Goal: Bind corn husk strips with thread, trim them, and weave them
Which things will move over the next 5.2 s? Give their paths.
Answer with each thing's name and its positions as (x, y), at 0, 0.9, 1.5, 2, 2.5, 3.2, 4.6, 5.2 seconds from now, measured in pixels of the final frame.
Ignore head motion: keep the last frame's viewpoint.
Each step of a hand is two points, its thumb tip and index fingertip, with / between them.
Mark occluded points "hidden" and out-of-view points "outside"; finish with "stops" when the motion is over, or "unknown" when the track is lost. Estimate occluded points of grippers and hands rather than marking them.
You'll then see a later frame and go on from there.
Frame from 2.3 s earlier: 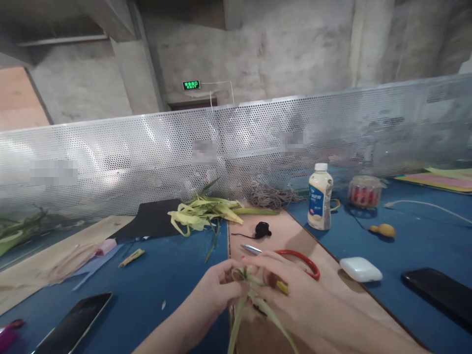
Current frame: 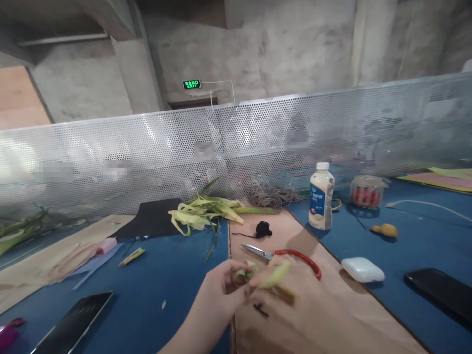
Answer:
woven green corn husk strips: (249, 274) (251, 282) (252, 281) (250, 276) (250, 277) (253, 290) (251, 287) (246, 283)
left hand: (257, 286)/(251, 275) (252, 275)/(251, 274) (253, 271)/(253, 274) (247, 267)/(244, 268) (250, 271)/(246, 273) (268, 300)/(249, 300) (268, 296)/(267, 291) (259, 285)/(255, 284)

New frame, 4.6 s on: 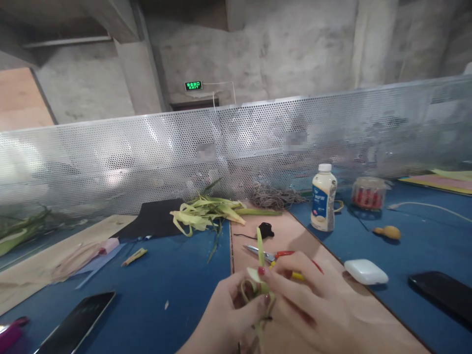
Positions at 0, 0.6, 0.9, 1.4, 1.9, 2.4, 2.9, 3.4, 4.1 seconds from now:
woven green corn husk strips: (255, 288) (251, 283) (252, 285) (254, 291) (255, 291) (260, 294) (256, 292) (266, 279) (282, 264)
left hand: (273, 297)/(271, 293) (264, 286)/(259, 286) (267, 290)/(255, 293) (267, 308)/(263, 301) (269, 299)/(257, 299) (272, 306)/(260, 303) (267, 299)/(261, 278) (249, 267)/(249, 273) (251, 272)/(259, 272)

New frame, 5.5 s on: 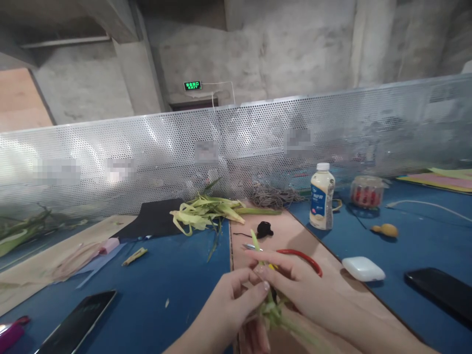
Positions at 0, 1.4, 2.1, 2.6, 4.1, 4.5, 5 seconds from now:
woven green corn husk strips: (270, 310) (235, 260) (231, 256) (246, 288) (251, 284) stops
left hand: (269, 281)/(267, 294) (225, 242)/(225, 256) (217, 237)/(218, 248) (244, 256)/(235, 273) (263, 292)/(264, 305) (263, 285)/(269, 300) (262, 285)/(267, 301)
right hand: (259, 270)/(247, 255) (268, 276)/(277, 296) (269, 281)/(282, 308) (263, 284)/(256, 284) (278, 273)/(281, 288) (278, 273)/(283, 286) (282, 270)/(284, 286)

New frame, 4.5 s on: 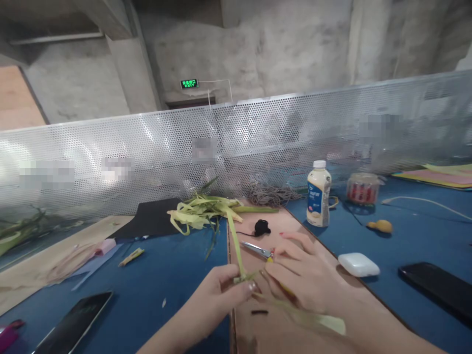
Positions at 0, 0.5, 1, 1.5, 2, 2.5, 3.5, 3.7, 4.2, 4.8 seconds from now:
woven green corn husk strips: (245, 280) (245, 279) (239, 265) (240, 272) (237, 277) (238, 278) (246, 294) (246, 293) (239, 287) (238, 284)
left hand: (258, 283)/(265, 298) (257, 283)/(263, 299) (241, 260)/(252, 267) (238, 252)/(252, 262) (239, 253)/(246, 269) (240, 254)/(244, 271) (248, 267)/(239, 293) (246, 266)/(240, 294) (238, 260)/(245, 274) (233, 259)/(240, 277)
right hand: (273, 271)/(279, 284) (277, 268)/(280, 283) (289, 270)/(269, 261) (267, 281)/(261, 283) (262, 291)/(263, 304) (256, 291)/(260, 297) (255, 300)/(255, 297) (254, 303)/(252, 296) (256, 295)/(257, 303) (251, 296)/(250, 285)

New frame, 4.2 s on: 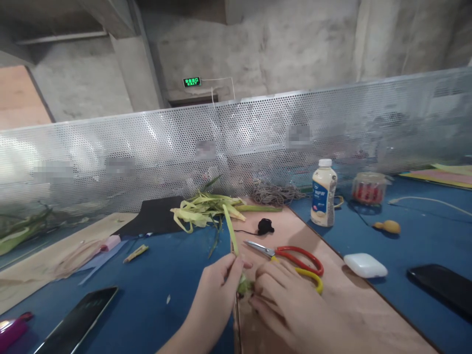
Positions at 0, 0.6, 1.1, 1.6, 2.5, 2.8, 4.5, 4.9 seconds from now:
woven green corn husk strips: (243, 285) (243, 282) (242, 278) (241, 277) (245, 281) (244, 274) (260, 268) (258, 273)
left hand: (243, 258)/(249, 273) (238, 257)/(244, 276) (234, 254)/(240, 274) (233, 255)/(239, 273) (239, 253)/(241, 274) (236, 249)/(237, 270) (256, 272)/(246, 268) (270, 282)/(253, 279)
right hand: (261, 293)/(262, 302) (256, 295)/(255, 283) (267, 287)/(266, 287) (280, 284)/(273, 290) (263, 287)/(259, 289) (267, 284)/(260, 282) (272, 262)/(265, 265) (271, 267)/(264, 272)

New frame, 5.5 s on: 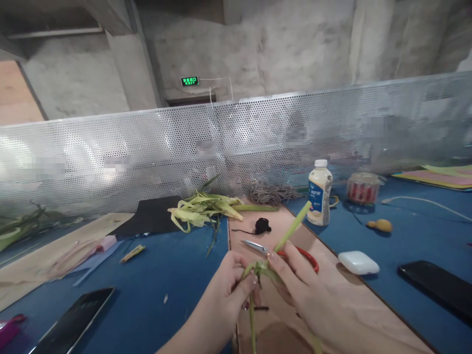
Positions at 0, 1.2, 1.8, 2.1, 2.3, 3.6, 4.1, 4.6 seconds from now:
woven green corn husk strips: (258, 268) (258, 265) (251, 267) (251, 268) (250, 269) (253, 268) (246, 268) (251, 280)
left hand: (259, 272)/(249, 276) (262, 272)/(265, 267) (244, 257)/(243, 275) (239, 256)/(241, 271) (238, 254)/(238, 270) (242, 257)/(242, 271) (240, 253)/(239, 267) (249, 260)/(244, 249)
right hand: (276, 251)/(275, 268) (274, 255)/(273, 266) (260, 264)/(261, 264) (259, 261)/(259, 254) (258, 259)/(259, 251) (259, 268)/(250, 257) (257, 266)/(262, 285) (257, 287)/(249, 280)

